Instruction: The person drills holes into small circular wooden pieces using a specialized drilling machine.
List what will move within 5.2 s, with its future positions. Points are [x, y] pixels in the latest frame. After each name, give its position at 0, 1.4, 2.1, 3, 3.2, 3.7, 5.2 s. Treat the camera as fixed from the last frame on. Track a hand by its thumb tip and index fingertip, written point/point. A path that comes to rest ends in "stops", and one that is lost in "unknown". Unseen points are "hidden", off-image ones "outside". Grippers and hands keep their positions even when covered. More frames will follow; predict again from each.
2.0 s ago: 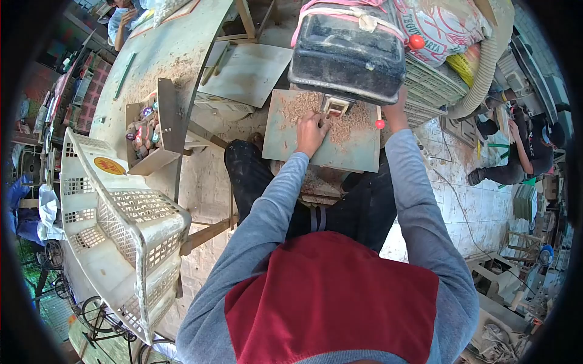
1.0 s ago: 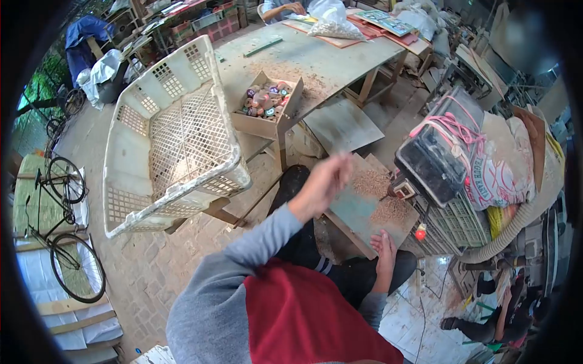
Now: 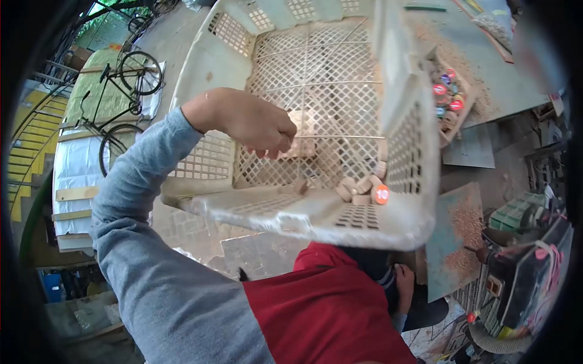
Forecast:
white plastic basket: [305, 118] [305, 118] [308, 75] [303, 83] [306, 80] [309, 78] [301, 98]
handful of wooden discs: [363, 188] [368, 187] hidden hidden hidden hidden [369, 174]
left hand: [281, 143]/[272, 148] [385, 172]/[382, 165] [379, 173]/[375, 173] [371, 152]/[368, 161] [387, 182]/[375, 184] [387, 193]/[380, 186] [389, 166]/[388, 175]
right hand: [398, 266]/[397, 265] [414, 228]/[390, 195] [400, 216]/[375, 194] [406, 210]/[378, 189] [408, 211]/[379, 188] [404, 204]/[374, 187] [407, 200]/[378, 175]

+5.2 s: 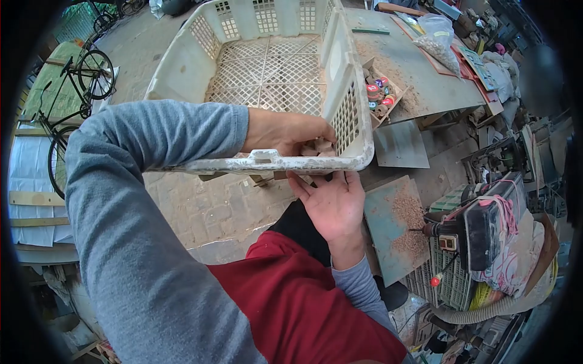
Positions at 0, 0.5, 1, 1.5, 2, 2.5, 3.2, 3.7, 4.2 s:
white plastic basket: [266, 86] [266, 91] [265, 119] [263, 124] [266, 104] [273, 105] [254, 80] stops
handful of wooden discs: [317, 148] [310, 154] [305, 164] [319, 139] [325, 111] [301, 26] [347, 205] [379, 258] [380, 268]
left hand: [333, 140]/[333, 148] [331, 141]/[331, 153] [327, 153]/[327, 159] [335, 148]/[330, 149] [336, 121]/[336, 107] [337, 51]/[338, 31] [408, 218]/[389, 196] [395, 273]/[404, 260] [389, 234]/[388, 227]
right hand: [351, 163]/[325, 147] [348, 160]/[324, 148] [339, 161]/[311, 159] [336, 164]/[311, 157] [350, 164]/[321, 151] [340, 170]/[319, 161] [355, 200]/[337, 192] [388, 239]/[384, 233] [390, 259]/[390, 256]

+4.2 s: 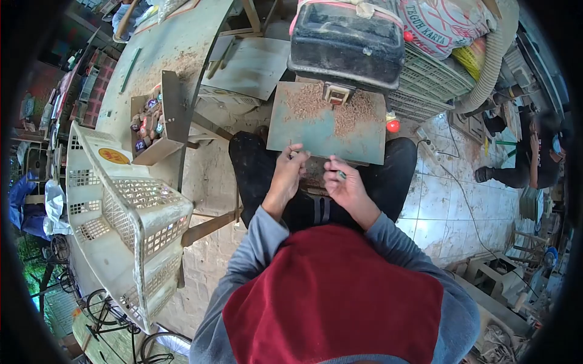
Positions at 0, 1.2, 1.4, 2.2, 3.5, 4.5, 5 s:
handful of wooden discs: [340, 176] [376, 169] [381, 168] hidden hidden hidden hidden
small round wooden disc: [294, 154] [326, 134] [325, 133] [327, 112] [327, 113] [332, 111] [332, 111]
drill press feed lever with red knobs: [393, 125] [393, 125] [393, 125] [388, 124] [397, 108] [397, 101] [382, 118]
left hand: [305, 150]/[301, 143] [327, 140]/[323, 129] [325, 139]/[323, 130] [334, 116]/[326, 110] [333, 118]/[326, 110] [289, 127]/[289, 128] [289, 100]/[290, 97]
right hand: [335, 160]/[333, 157] [379, 152]/[375, 150] [381, 149]/[379, 147] [388, 125]/[389, 121] [380, 95]/[382, 85] [379, 99]/[385, 94] [378, 119]/[380, 115]

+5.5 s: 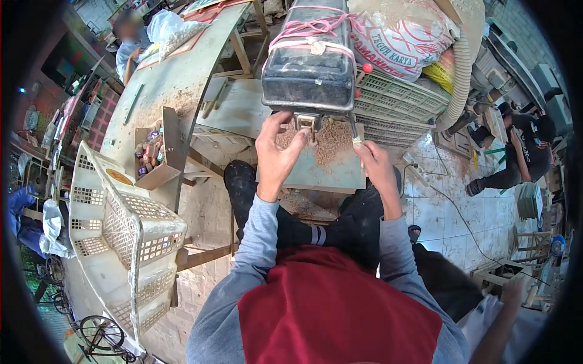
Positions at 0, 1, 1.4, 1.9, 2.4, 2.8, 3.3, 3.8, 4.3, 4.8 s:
handful of wooden discs: hidden [362, 165] [362, 166] [362, 165] [363, 164] [364, 163] [341, 172] [329, 152] [331, 155] hidden
left hand: [302, 132]/[290, 115] [305, 151]/[302, 140] [312, 149]/[308, 140] [314, 145]/[308, 138] [314, 146]/[311, 141] [312, 148]/[311, 141] [301, 140]/[303, 138] [308, 140]/[306, 142] stops
right hand: [357, 146]/[356, 153] [361, 141]/[356, 149] [361, 141]/[355, 149] [360, 142]/[355, 149] [360, 143]/[356, 150] [360, 142]/[356, 148] [340, 155]/[337, 158] [319, 144]/[321, 148] [324, 141]/[324, 148] [331, 153]/[328, 157]

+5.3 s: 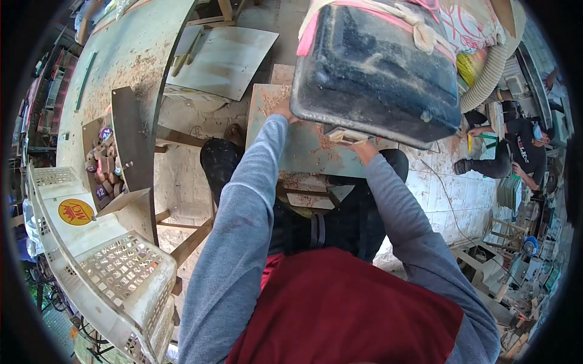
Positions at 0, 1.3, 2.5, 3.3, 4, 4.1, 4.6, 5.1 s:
small round wooden disc: hidden [311, 125] [320, 150] [321, 148] [319, 156] [319, 158] [311, 154] [311, 160]
left hand: [308, 108]/[308, 103] [308, 125]/[305, 120] [313, 150]/[315, 145] [312, 150]/[312, 142] [312, 157]/[318, 147] [313, 156]/[318, 147] [301, 151]/[308, 145] [305, 159]/[313, 152]
right hand: [336, 131]/[333, 135] [339, 126]/[337, 132] [328, 149]/[322, 153] [326, 154]/[322, 151] [328, 163]/[328, 155] [326, 163]/[329, 157] [323, 168]/[326, 166] [317, 168]/[317, 162]

